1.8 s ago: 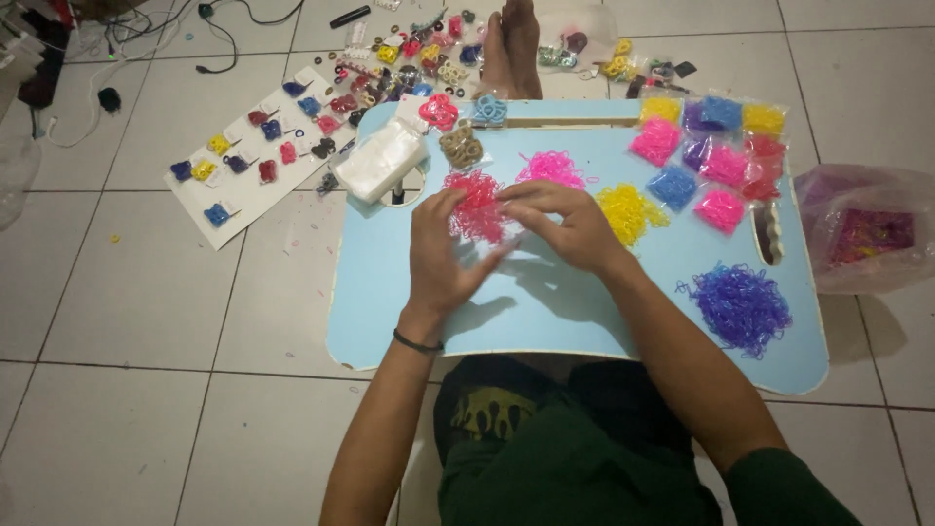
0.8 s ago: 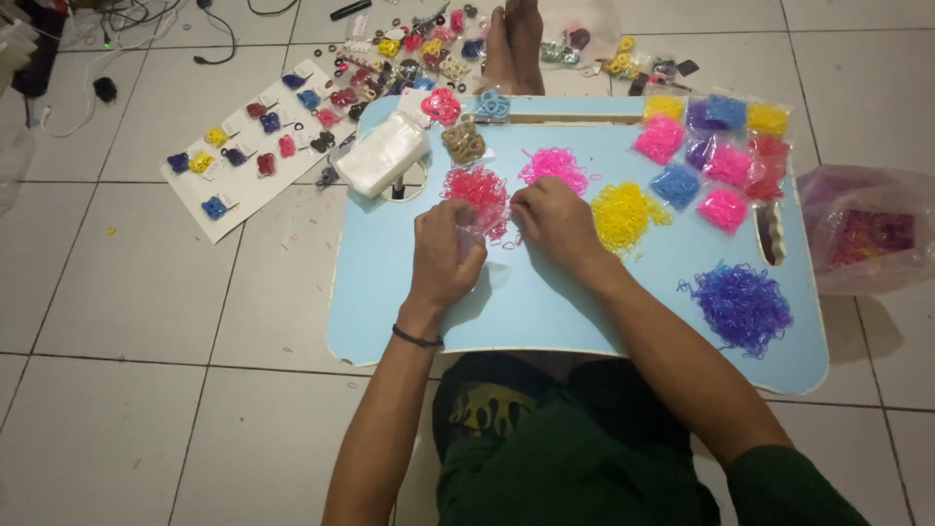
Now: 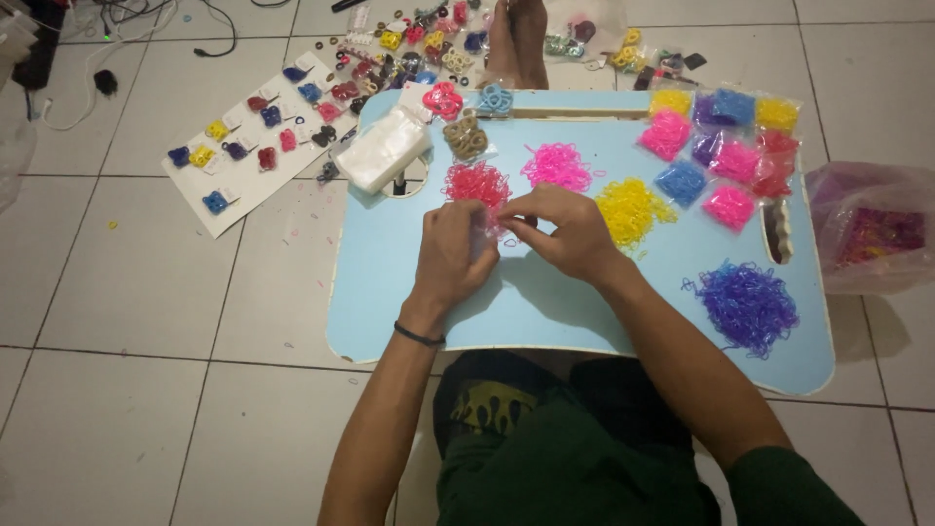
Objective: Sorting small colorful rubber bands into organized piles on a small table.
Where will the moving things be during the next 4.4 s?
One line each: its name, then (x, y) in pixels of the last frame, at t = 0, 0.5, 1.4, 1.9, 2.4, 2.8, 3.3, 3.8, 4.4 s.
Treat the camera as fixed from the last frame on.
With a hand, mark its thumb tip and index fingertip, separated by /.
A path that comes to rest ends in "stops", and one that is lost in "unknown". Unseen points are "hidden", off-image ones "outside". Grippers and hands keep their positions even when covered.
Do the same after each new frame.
small clear plastic bag: (484, 231) (479, 231) (483, 229) (481, 234) (473, 228) (480, 227) (463, 227) stops
left hand: (496, 241)/(487, 211) (491, 236)/(478, 212) (496, 237)/(483, 217) (502, 237)/(483, 217) (487, 230)/(472, 209) (491, 235)/(476, 212) (475, 224)/(459, 201) (485, 231)/(471, 209) (482, 226)/(465, 205)
right hand: (508, 222)/(501, 214) (532, 216)/(529, 204) (516, 203)/(513, 198) (498, 240)/(489, 230) (509, 229)/(512, 223) (516, 198)/(518, 195) (506, 220)/(513, 209) (515, 197)/(516, 195) (499, 224)/(510, 215)

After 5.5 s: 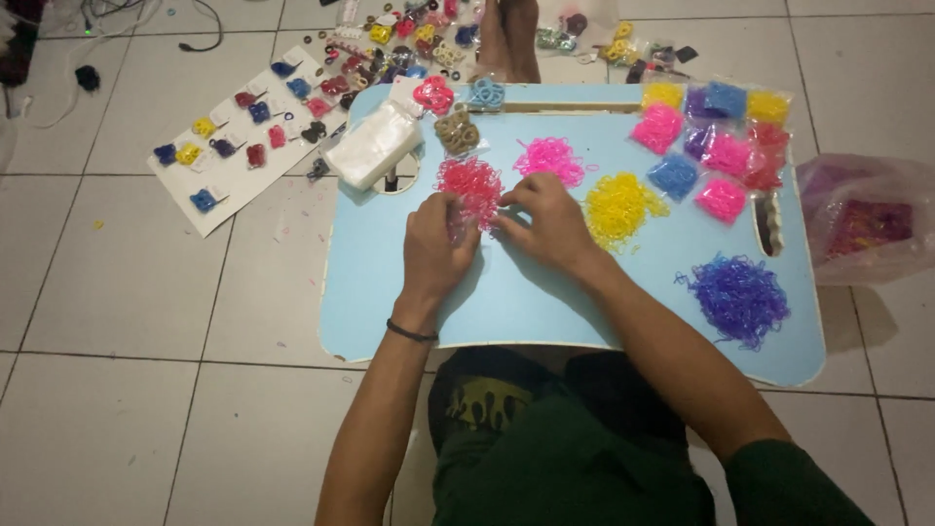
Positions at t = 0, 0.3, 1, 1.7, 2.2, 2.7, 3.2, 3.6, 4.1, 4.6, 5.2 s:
left hand: (477, 223)/(460, 201) (478, 225)/(461, 201) (481, 225)/(466, 205) (480, 224)/(466, 205) (482, 223)/(467, 205) (490, 231)/(474, 211) (510, 250)/(493, 221) (501, 240)/(501, 227) (443, 199)/(462, 190) (454, 197)/(466, 208) (477, 211)/(474, 198)
right hand: (494, 219)/(504, 205) (497, 212)/(503, 208) (511, 199)/(511, 195) (507, 201)/(506, 197) (509, 195)/(504, 189) (493, 222)/(475, 215) (478, 269)/(470, 257) (483, 271)/(487, 275) (511, 215)/(479, 202) (496, 225)/(481, 215) (505, 215)/(490, 205)

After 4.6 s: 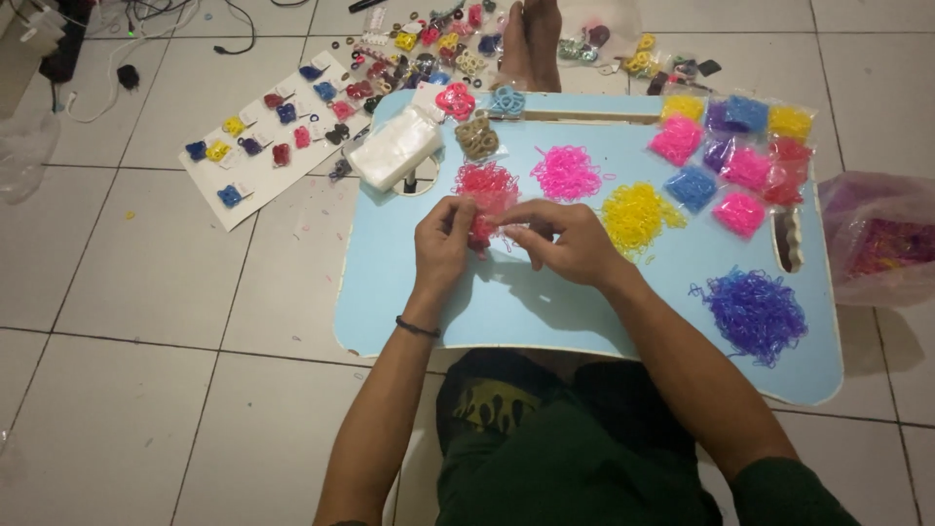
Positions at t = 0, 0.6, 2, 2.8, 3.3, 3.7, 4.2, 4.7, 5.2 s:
small clear plastic bag: (482, 226) (488, 223) (499, 221) (493, 247) (494, 259) (458, 213) (462, 217) (488, 225) (475, 215)
left hand: (470, 202)/(482, 213) (492, 216)/(490, 204) (508, 234)/(506, 207) (509, 280)/(505, 194) (491, 291)/(515, 255) (470, 220)/(463, 195) (473, 216)/(468, 190) (497, 237)/(498, 205) (490, 218)/(484, 197)
right hand: (511, 230)/(496, 220) (519, 221)/(506, 211) (518, 234)/(525, 228) (500, 264)/(505, 266) (502, 291)/(487, 283) (524, 215)/(529, 207) (523, 201)/(523, 201) (499, 231)/(485, 219) (518, 222)/(529, 214)

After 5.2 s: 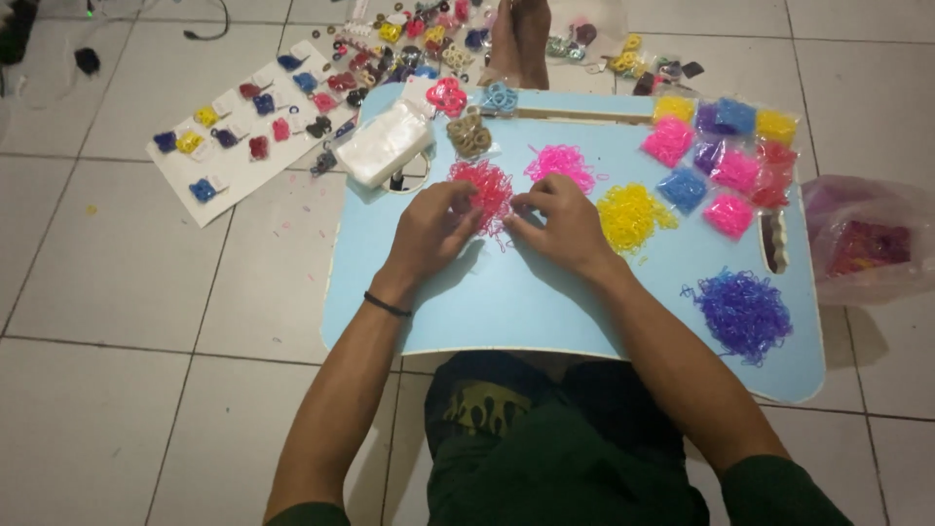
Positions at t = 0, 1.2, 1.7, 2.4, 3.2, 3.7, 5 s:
small clear plastic bag: (465, 209) (501, 206) (487, 196) (473, 189) (494, 209) (487, 200) (477, 191)
left hand: (480, 212)/(474, 191) (511, 209)/(514, 181) (503, 193)/(499, 169) (491, 183)/(487, 162) (510, 213)/(513, 186) (503, 202)/(503, 176) (495, 186)/(486, 166)
right hand: (507, 217)/(517, 209) (517, 198)/(512, 194) (578, 164)/(569, 167) (516, 213)/(518, 209) (518, 207)/(502, 203) (556, 182)/(553, 174) (523, 230)/(521, 229)

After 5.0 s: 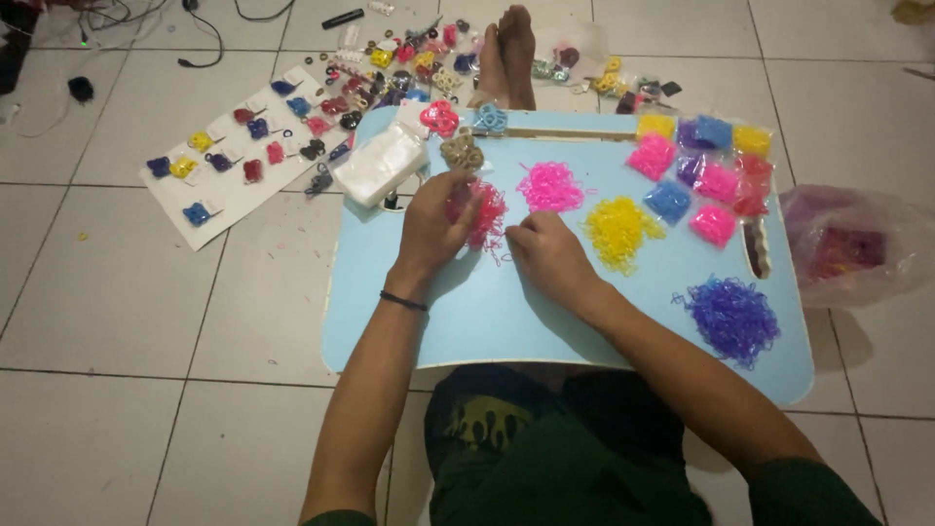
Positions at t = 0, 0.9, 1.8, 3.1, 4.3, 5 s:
small clear plastic bag: (465, 202) (473, 206) (487, 221) (479, 219) (491, 217) (486, 215)
left hand: (482, 197)/(473, 178) (485, 205)/(479, 184) (510, 232)/(506, 199) (482, 200)/(483, 195) (492, 206)/(493, 198) (488, 196)/(491, 194)
right hand: (509, 239)/(508, 238) (514, 196)/(516, 193) (492, 228)/(489, 231) (515, 211)/(508, 201) (515, 212)/(498, 200) (524, 206)/(511, 215)

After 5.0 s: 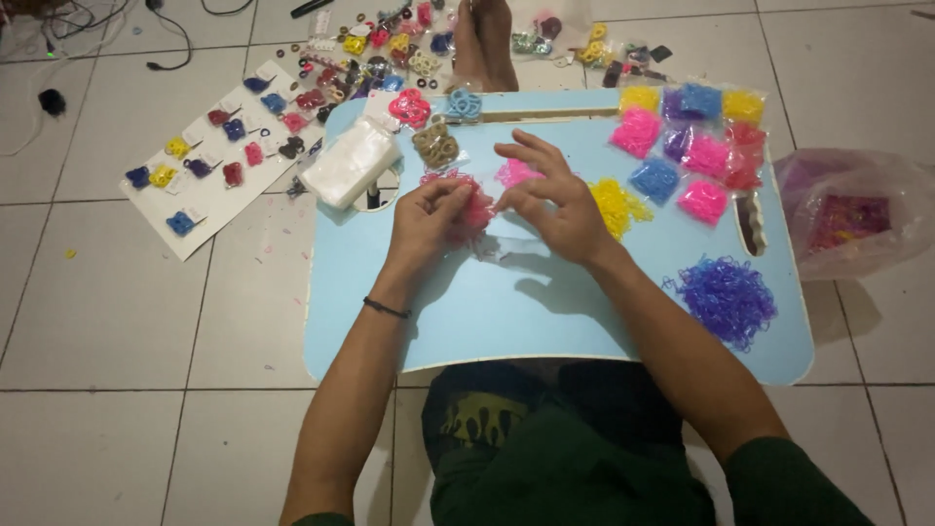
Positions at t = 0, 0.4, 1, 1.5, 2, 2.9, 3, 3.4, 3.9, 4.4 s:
small clear plastic bag: (472, 209) (480, 211) (477, 210) (457, 197) (435, 191) (463, 210) (464, 210) (470, 210) (478, 216) (479, 216)
left hand: (472, 189)/(476, 186) (479, 195)/(483, 186) (474, 199)/(480, 193) (459, 178)/(464, 168) (422, 167)/(428, 160) (463, 193)/(465, 183) (463, 192)/(466, 184) (472, 201)/(475, 192) (481, 206)/(485, 195) (479, 202)/(483, 194)
right hand: (507, 200)/(495, 210) (503, 205)/(490, 203) (503, 208)/(484, 198) (540, 160)/(533, 157) (483, 226)/(489, 223) (499, 208)/(488, 205) (509, 200)/(501, 197) (504, 208)/(489, 203) (512, 203)/(491, 211) (503, 208)/(490, 206)

